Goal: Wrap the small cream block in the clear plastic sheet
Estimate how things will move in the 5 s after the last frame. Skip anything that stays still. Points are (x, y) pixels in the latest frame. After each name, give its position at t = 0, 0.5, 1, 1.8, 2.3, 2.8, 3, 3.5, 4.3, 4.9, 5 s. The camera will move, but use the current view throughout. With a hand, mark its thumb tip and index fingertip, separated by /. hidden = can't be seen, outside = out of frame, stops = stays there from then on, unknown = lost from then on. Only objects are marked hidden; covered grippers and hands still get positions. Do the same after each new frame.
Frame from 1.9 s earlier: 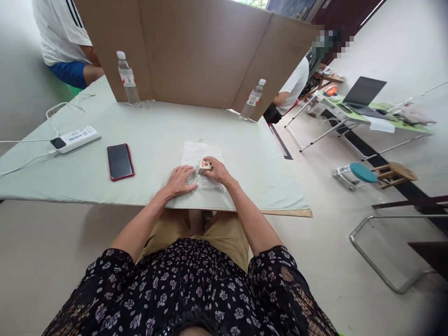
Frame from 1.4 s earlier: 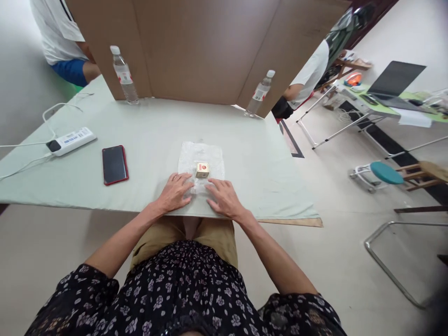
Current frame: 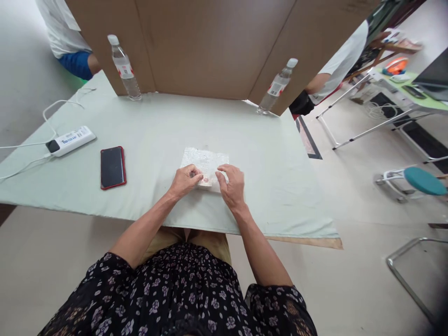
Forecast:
clear plastic sheet: (206, 167) (204, 166) (205, 166) (214, 170) (209, 166) (205, 166) (205, 164) (207, 168) (205, 183) stops
left hand: (201, 175)/(198, 178) (181, 175)/(180, 170) (185, 176)/(182, 177) (204, 180)/(206, 176) (206, 181)/(207, 180) (202, 182)/(202, 166) (204, 181)/(206, 172) (204, 184)/(211, 171) (204, 184)/(204, 176) (201, 189)/(204, 178) (202, 188)/(205, 177)
right hand: (215, 171)/(213, 171) (197, 184)/(197, 180) (195, 183)/(198, 181) (221, 183)/(233, 174) (213, 175)/(220, 160) (210, 180)/(203, 164) (211, 182)/(199, 166) (206, 167)/(211, 166) (210, 191)/(204, 178) (206, 183)/(206, 187) (206, 183)/(205, 184)

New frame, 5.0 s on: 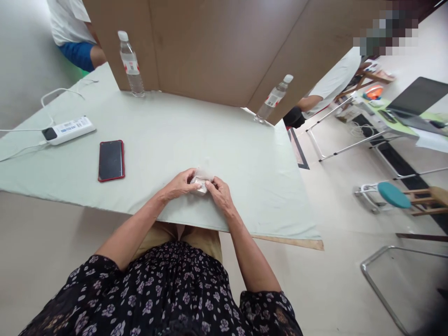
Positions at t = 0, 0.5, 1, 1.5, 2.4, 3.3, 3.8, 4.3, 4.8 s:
small cream block: (201, 187) (203, 181) (203, 184) (202, 179) (201, 176) (202, 175) (199, 175) stops
clear plastic sheet: (202, 183) (203, 178) (203, 180) (202, 176) (200, 175) stops
left hand: (202, 187)/(205, 177) (201, 188)/(204, 169) (202, 182)/(203, 168) (202, 177)/(201, 164) (193, 171)/(193, 161) (193, 170)/(195, 161) (189, 171)/(190, 160) (195, 175)/(194, 163) (190, 173)/(190, 162)
right hand: (206, 182)/(204, 183) (200, 187)/(202, 181) (204, 177)/(206, 178) (202, 164)/(201, 167) (200, 183)/(195, 175) (198, 181)/(196, 172) (196, 183)/(202, 166) (198, 180)/(199, 172) (205, 177)/(203, 171)

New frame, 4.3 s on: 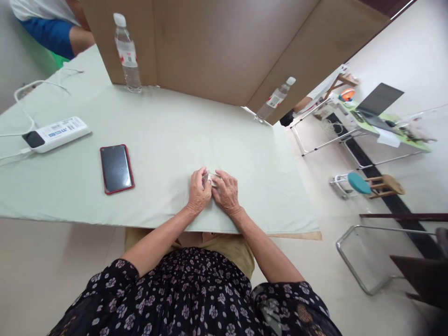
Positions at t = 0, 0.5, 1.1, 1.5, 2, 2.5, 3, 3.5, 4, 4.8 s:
small cream block: (211, 180) (212, 181) (210, 182) (212, 181) (214, 184) (216, 193) (215, 193) (210, 187) (217, 180) (227, 176)
clear plastic sheet: (210, 179) (211, 180) (210, 181) (211, 180) (213, 179) (218, 179) (217, 175) (214, 172) (216, 169) (213, 180)
left hand: (208, 180)/(206, 168) (202, 179)/(201, 166) (204, 180)/(203, 171) (206, 181)/(204, 171) (209, 183)/(203, 168) (217, 175)/(215, 173) (207, 164)/(203, 168) (197, 168)/(198, 165) (203, 178)/(202, 161) (204, 202)/(206, 181)
right hand: (211, 185)/(211, 177) (220, 182)/(216, 175) (214, 187)/(208, 181) (215, 182)/(212, 179) (219, 164)/(214, 166) (231, 134)/(227, 140) (228, 168)/(225, 173) (232, 168)/(228, 171) (231, 174)/(230, 166) (226, 180)/(225, 168)

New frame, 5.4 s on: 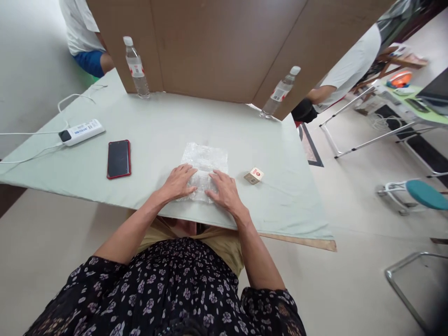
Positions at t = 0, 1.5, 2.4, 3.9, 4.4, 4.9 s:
small cream block: (255, 175) (204, 174) (204, 172) hidden hidden hidden
clear plastic sheet: (204, 170) (204, 172) (204, 163) (202, 163) (203, 162) (210, 162)
left hand: (194, 187)/(196, 172) (188, 189)/(190, 169) (199, 180)/(199, 175) (180, 171)/(180, 166) (187, 172)/(181, 174) (199, 171)/(201, 171)
right hand: (208, 189)/(208, 176) (201, 180)/(202, 165) (213, 177)/(212, 179) (199, 181)/(198, 174) stops

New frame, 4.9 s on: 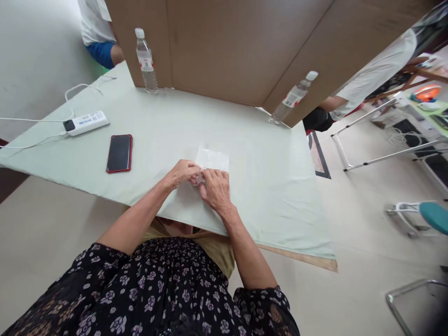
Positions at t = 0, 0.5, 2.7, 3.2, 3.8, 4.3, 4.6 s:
clear plastic sheet: (211, 164) (214, 170) (211, 163) (208, 167) (209, 166) (207, 179) (204, 177)
left hand: (199, 173)/(201, 173) (203, 176)/(205, 177) (203, 180)/(206, 167) (202, 180)/(204, 160) (203, 180)/(211, 174) (201, 181)/(205, 165) (202, 175)/(206, 169)
right hand: (201, 183)/(199, 176) (225, 181)/(234, 176) (218, 174)/(214, 174) (208, 155)/(212, 159) (206, 154)/(209, 156) (205, 178)/(201, 175) (205, 181)/(201, 171)

